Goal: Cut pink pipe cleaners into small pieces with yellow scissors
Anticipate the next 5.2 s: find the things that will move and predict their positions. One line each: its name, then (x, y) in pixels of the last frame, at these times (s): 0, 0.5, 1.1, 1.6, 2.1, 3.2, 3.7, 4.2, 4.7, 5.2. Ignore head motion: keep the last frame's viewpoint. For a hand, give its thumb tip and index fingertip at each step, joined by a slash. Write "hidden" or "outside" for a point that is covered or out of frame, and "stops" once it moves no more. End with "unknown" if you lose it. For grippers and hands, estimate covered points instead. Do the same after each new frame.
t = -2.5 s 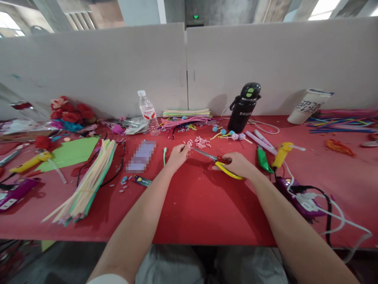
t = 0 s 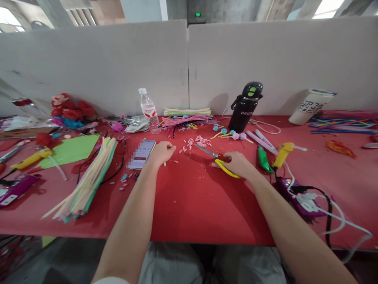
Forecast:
short pink pipe cleaner: (174, 148) (177, 151) (179, 150) (185, 146) stops
left hand: (176, 148)/(173, 152) (176, 151)/(178, 149) (180, 150)/(178, 153) (189, 148)/(187, 147) (189, 146)/(189, 151) stops

